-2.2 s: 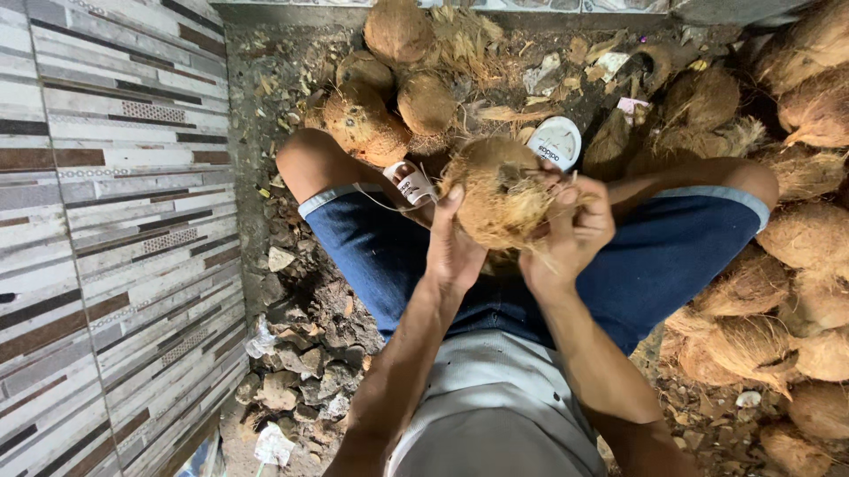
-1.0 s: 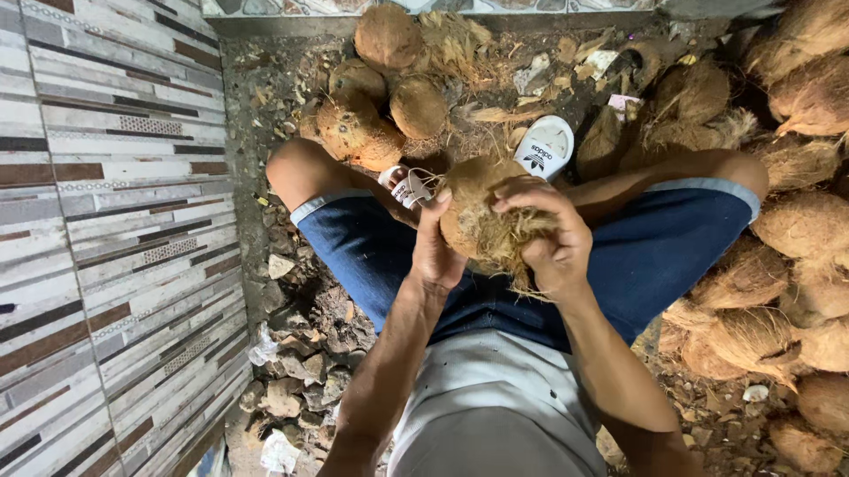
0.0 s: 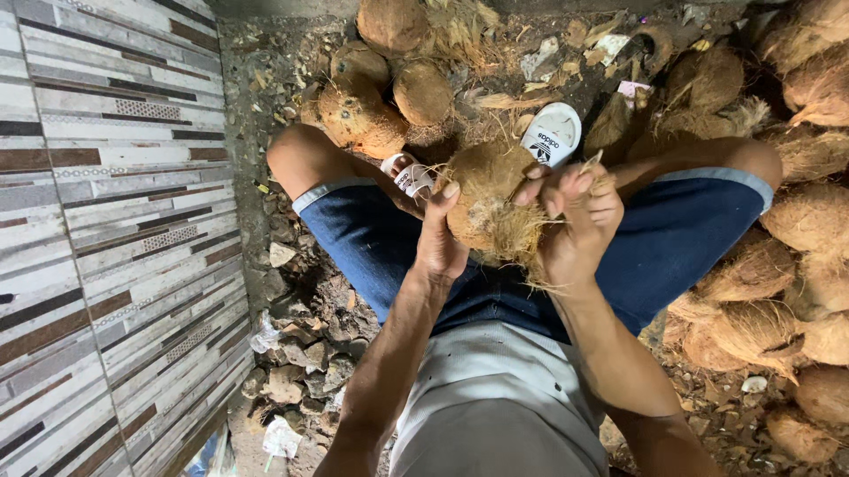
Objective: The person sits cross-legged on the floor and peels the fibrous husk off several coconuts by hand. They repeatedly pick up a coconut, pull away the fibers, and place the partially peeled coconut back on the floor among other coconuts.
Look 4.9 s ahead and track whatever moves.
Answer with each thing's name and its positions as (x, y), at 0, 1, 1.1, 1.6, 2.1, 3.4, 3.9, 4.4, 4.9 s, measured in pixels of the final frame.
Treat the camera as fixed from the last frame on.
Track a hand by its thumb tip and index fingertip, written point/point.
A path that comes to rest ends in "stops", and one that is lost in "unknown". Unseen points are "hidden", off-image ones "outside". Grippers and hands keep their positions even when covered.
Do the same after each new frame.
brown fibrous coconut: (492, 201) (485, 201) (476, 205) (458, 233) (454, 196) (453, 200) (462, 175) (504, 183) (494, 208)
strip of coconut husk fiber: (570, 183) (639, 119) (662, 114) (658, 68) (513, 104) outside outside hidden hidden
left hand: (467, 174)/(482, 156) (433, 169)/(492, 166) (417, 165)/(465, 174) (412, 179)/(449, 177) (406, 181)/(430, 182) (418, 187)/(437, 186) (425, 143)/(452, 155) (449, 148)/(460, 152) (475, 195)/(423, 182)
right hand: (575, 184)/(558, 192) (647, 124)/(644, 144) (652, 120)/(651, 134) (674, 56)/(657, 64) (499, 118)/(500, 118) (435, 31)/(465, 15) (520, 37)/(512, 31) (548, 211)/(551, 131) (540, 243)/(541, 173)

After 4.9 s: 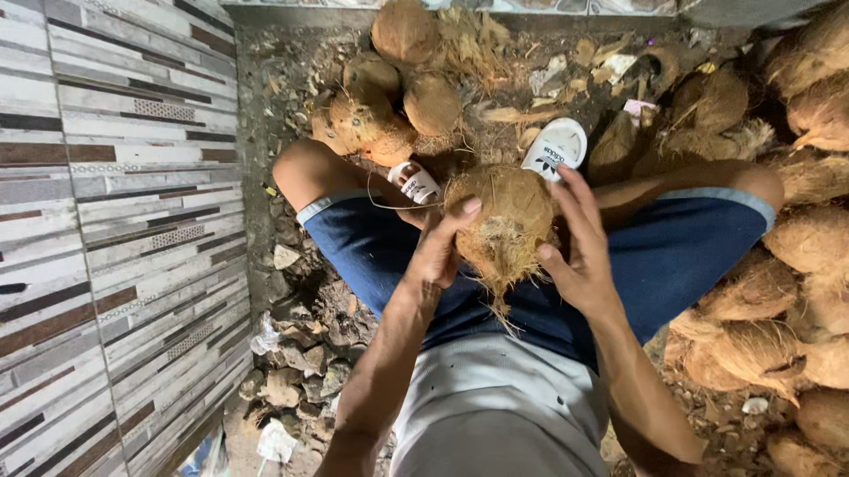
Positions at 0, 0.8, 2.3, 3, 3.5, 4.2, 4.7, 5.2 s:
left hand: (482, 207)/(430, 192) (503, 207)/(493, 189) (488, 201)/(485, 195) (478, 195)/(478, 183) (478, 187)/(502, 195) (482, 188)/(495, 185) (489, 192)/(505, 191) (478, 187)/(499, 183)
right hand: (546, 258)/(548, 189) (525, 276)/(524, 275) (542, 234)/(528, 243) (523, 238)/(523, 235) (518, 248)/(503, 253) (534, 240)/(519, 235) (569, 227)/(540, 248) (522, 256)/(503, 241)

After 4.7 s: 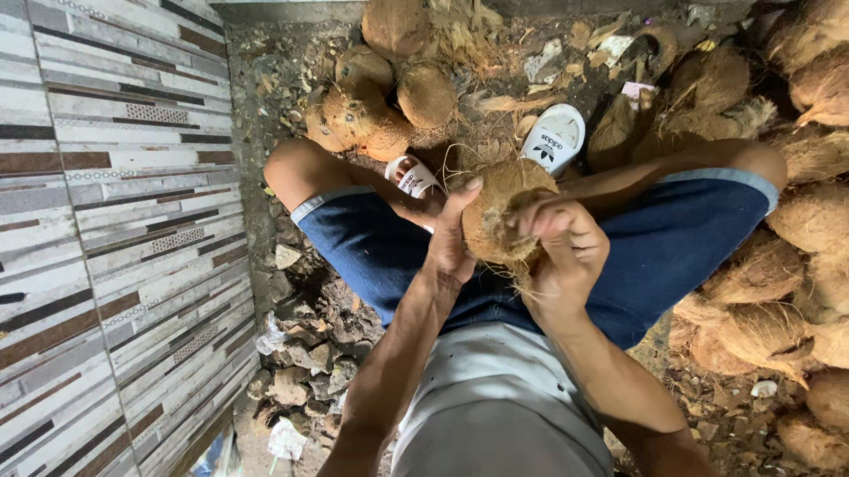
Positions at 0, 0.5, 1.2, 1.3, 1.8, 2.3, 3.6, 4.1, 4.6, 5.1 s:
brown fibrous coconut: (508, 212) (499, 205) (495, 208) (494, 206) (500, 213) (494, 213) (470, 219) (477, 225) (457, 226) (434, 188)
strip of coconut husk fiber: hidden hidden hidden hidden (578, 194) (568, 200) (571, 167) (606, 135) (770, 100) (510, 117)
left hand: (483, 186)/(500, 184) (471, 181)/(493, 176) (466, 177)/(488, 172) (465, 173)/(490, 170) (468, 179)/(490, 179) (466, 174)/(489, 173) (439, 219)/(473, 178) (433, 206)/(480, 183) (407, 196)/(464, 188) (396, 160)/(426, 156)
right hand: (561, 218)/(534, 240) (515, 249)/(496, 235) (541, 246)/(509, 223) (512, 263)/(493, 217) (595, 188)/(565, 214) (575, 199)/(549, 226) (558, 195)/(537, 184) (607, 159)/(578, 155) (734, 118)/(768, 93) (523, 136)/(504, 139)

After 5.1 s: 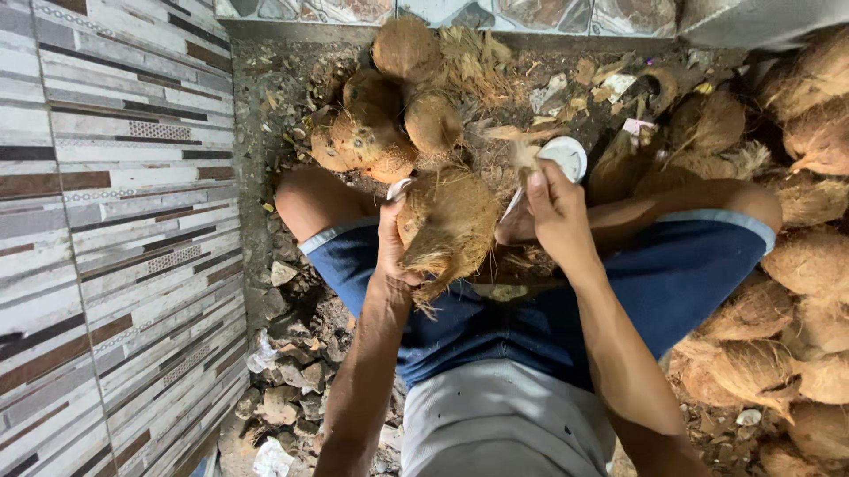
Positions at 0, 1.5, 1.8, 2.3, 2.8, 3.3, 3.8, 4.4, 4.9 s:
brown fibrous coconut: (447, 223) (452, 214) (452, 225) (459, 205) (486, 206) (506, 221) (495, 248) stops
strip of coconut husk fiber: (527, 159) (462, 50) (465, 52) (473, 54) (473, 54) (473, 54) hidden hidden hidden
left hand: (411, 195)/(440, 189) (421, 202)/(441, 203) (419, 211)/(439, 210) (422, 173)/(449, 178) (439, 191)/(460, 188) (460, 211)/(486, 196) (471, 228)/(464, 212) (485, 226)/(466, 205) (472, 223)/(471, 214)
right hand: (539, 179)/(520, 179) (431, 85)/(466, 54) (432, 91)/(463, 56) (506, 85)/(497, 84) (469, 302)/(530, 182) (496, 296)/(556, 208) (521, 300)/(525, 267) (526, 275)/(525, 274) (511, 282)/(513, 268)

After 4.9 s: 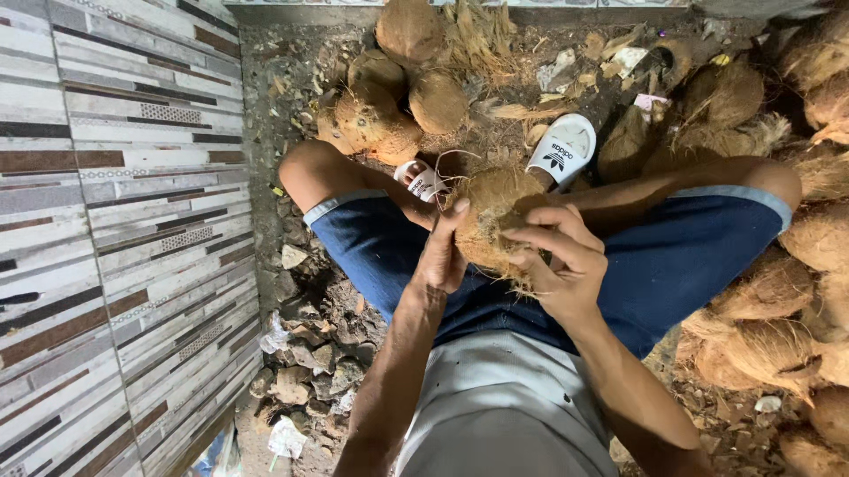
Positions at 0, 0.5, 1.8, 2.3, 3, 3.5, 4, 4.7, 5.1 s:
brown fibrous coconut: (499, 220) (502, 221) (506, 218) (499, 211) (512, 213) (507, 216) (520, 215) (504, 219) (502, 225)
left hand: (472, 198)/(474, 193) (473, 200)/(477, 193) (477, 201)/(486, 192) (450, 191)/(481, 184) (480, 198)/(479, 174) (477, 189)/(471, 168) (492, 192)/(499, 172) (481, 193)/(476, 168) (482, 195)/(478, 180)
right hand: (509, 253)/(512, 239) (535, 240)/(522, 240) (547, 225)/(524, 245) (519, 256)/(504, 260) (588, 227)/(573, 241) (530, 276)/(522, 257) (604, 238)/(580, 249) (542, 271)/(501, 261) (536, 282)/(507, 260)

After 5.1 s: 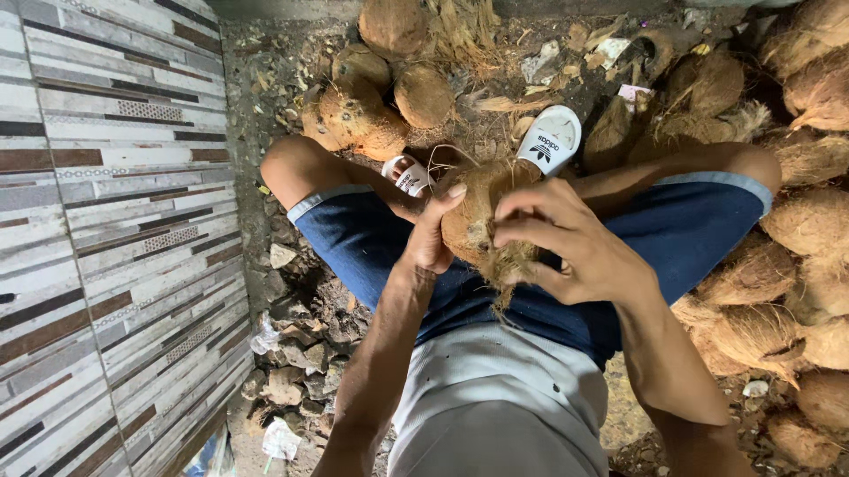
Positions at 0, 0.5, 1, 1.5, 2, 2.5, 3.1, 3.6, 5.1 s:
brown fibrous coconut: (490, 215) (490, 210) (486, 205) (502, 196) (484, 212) (486, 208) (484, 209) (485, 212) (496, 208)
left hand: (469, 186)/(465, 172) (463, 177)/(462, 165) (460, 185)/(446, 163) (459, 178)/(466, 151) (457, 185)/(460, 167) (463, 186)/(450, 165) (455, 186)/(452, 172) (455, 189)/(467, 180) (520, 198)/(506, 177)
right hand: (524, 271)/(494, 248) (522, 265)/(501, 239) (525, 249)/(500, 243) (587, 217)/(549, 232) (513, 284)/(484, 243) (509, 278)/(488, 240) (507, 251)/(523, 252) (505, 248)/(507, 242) (557, 180)/(537, 204)

